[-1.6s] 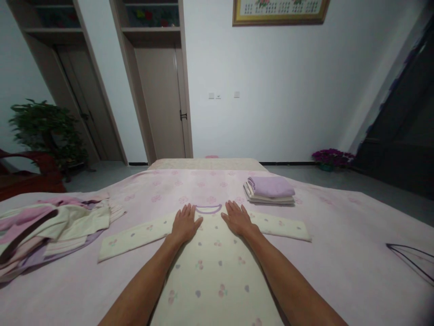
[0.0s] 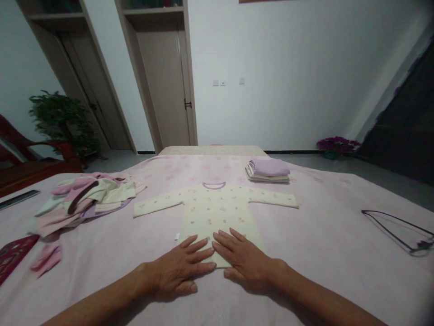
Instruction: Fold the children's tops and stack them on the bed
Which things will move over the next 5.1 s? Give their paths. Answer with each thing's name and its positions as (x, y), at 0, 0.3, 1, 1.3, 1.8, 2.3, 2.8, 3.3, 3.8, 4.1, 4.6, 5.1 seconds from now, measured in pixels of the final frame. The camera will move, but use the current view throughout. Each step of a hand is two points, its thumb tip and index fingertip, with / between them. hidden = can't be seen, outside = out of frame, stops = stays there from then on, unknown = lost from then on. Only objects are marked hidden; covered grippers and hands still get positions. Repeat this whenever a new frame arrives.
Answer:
left hand: (199, 292)/(219, 267) (199, 226)/(205, 224) (170, 210)/(166, 202) (155, 211)/(148, 205) stops
right hand: (225, 277)/(212, 246) (223, 247)/(213, 239) (227, 229)/(223, 216) (239, 221)/(238, 209) stops

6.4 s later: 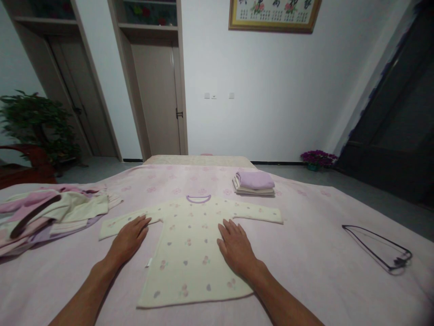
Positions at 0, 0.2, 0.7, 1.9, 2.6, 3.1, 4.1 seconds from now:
left hand: (147, 228)/(150, 219) (147, 228)/(150, 219) (147, 228)/(150, 219) (181, 211)/(179, 201) (156, 215)/(156, 204) (131, 219)/(132, 211) (172, 227)/(174, 214)
right hand: (220, 240)/(220, 226) (221, 240)/(220, 226) (220, 240)/(219, 226) (235, 205)/(238, 198) (248, 209)/(249, 201) (247, 212)/(253, 204) (256, 212)/(263, 206)

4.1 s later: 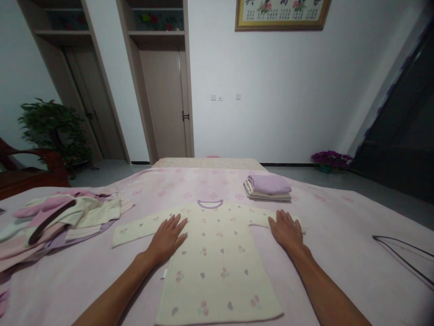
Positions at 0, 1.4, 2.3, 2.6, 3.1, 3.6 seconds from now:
left hand: (185, 235)/(187, 221) (142, 220)/(143, 216) (139, 214)/(135, 210) (186, 222)/(183, 210) (168, 267)/(161, 271) (174, 270)/(177, 265)
right hand: (273, 219)/(280, 213) (193, 260)/(196, 237) (199, 257)/(196, 241) (204, 239)/(199, 232) (209, 240)/(208, 222) (227, 221)/(225, 209)

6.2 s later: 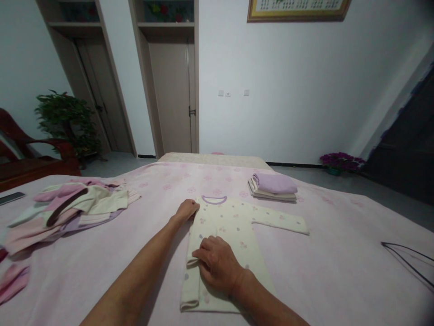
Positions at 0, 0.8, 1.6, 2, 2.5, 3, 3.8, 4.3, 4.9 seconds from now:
cream patterned children's top with purple collar: (221, 243) (221, 243) (220, 244) (221, 243) (222, 244) (221, 245) (222, 246) (221, 249) (224, 252)
left hand: (200, 205)/(197, 204) (199, 201)/(200, 200) (200, 199)/(202, 196) (208, 209)/(204, 200) (207, 210)/(203, 199) (198, 224)/(199, 212) (215, 278)/(221, 254) (234, 238)/(234, 229) (213, 206)/(214, 205)
right hand: (202, 267)/(195, 261) (202, 269)/(197, 264) (202, 270)/(196, 266) (201, 278)/(196, 272) outside/(181, 273) (216, 277)/(212, 286) (303, 222)/(301, 216) (274, 204)/(275, 198) (263, 223)/(256, 215)

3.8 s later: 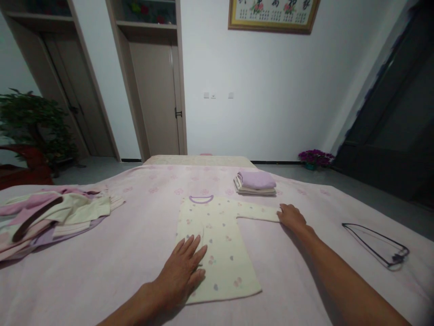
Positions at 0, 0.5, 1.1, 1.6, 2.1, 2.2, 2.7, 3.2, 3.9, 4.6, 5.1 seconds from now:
cream patterned children's top with purple collar: (210, 243) (208, 245) (210, 247) (203, 246) (201, 245) (201, 246) (203, 245) (203, 241) stops
left hand: (201, 271)/(207, 249) (217, 231)/(218, 223) (198, 204)/(200, 203) (181, 192)/(183, 191) (178, 184)/(178, 183) (180, 180)/(180, 180) (206, 207)/(210, 205) (215, 254)/(223, 252) (214, 271)/(217, 269) (215, 280)/(223, 277) (193, 262)/(197, 240)
right hand: (280, 212)/(279, 207) (255, 198)/(256, 193) (245, 217)/(239, 210) (230, 244)/(222, 229) (229, 246)/(223, 228) (222, 256)/(217, 233) (222, 227)/(216, 222) (216, 203)/(212, 196) (217, 203)/(214, 200) (208, 237)/(205, 221) (208, 256)/(202, 236)

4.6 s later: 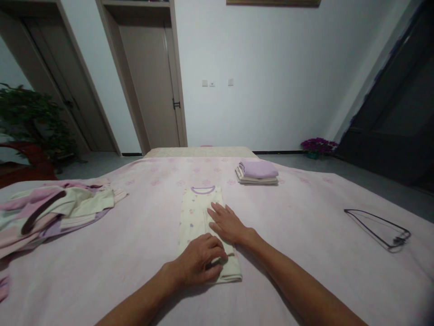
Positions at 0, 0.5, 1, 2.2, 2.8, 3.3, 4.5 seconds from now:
left hand: (220, 265)/(227, 262) (198, 249)/(201, 229) (198, 251)/(203, 231) (181, 259)/(192, 251) (182, 263)/(194, 259) (202, 262)/(209, 254) (195, 266)/(211, 254)
right hand: (212, 225)/(208, 211) (212, 243)/(206, 225) (213, 241)/(207, 226) (210, 268)/(203, 234) (212, 263)/(202, 236) (216, 235)/(208, 226) (213, 194)/(216, 184)

